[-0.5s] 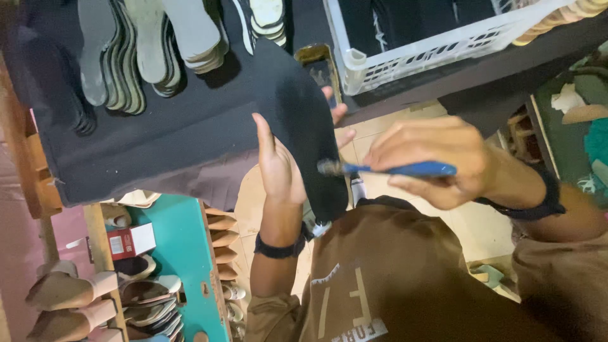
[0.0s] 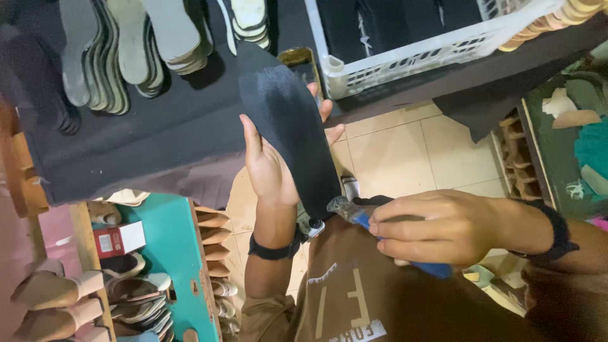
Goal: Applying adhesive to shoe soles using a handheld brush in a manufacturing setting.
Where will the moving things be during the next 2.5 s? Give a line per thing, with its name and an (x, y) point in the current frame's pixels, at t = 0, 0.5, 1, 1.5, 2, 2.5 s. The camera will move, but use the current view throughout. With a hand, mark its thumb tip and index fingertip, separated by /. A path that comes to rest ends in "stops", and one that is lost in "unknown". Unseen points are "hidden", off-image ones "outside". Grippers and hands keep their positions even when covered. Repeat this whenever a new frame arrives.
black shoe insole: (290, 128) (309, 121) (311, 128) (278, 131) (225, 126) (189, 126)
blue-handled glue brush: (388, 237) (382, 166) (355, 149) (279, 142) (192, 130) (168, 110)
left hand: (242, 117)/(292, 85) (261, 104)/(319, 76) (272, 105)/(324, 88) (238, 109)/(295, 98) (192, 102)/(236, 89) (155, 106)/(202, 98)
right hand: (392, 255)/(383, 239) (385, 184)/(384, 166) (360, 163)/(352, 148) (282, 161)/(272, 143) (197, 145)/(183, 127) (170, 126)/(162, 112)

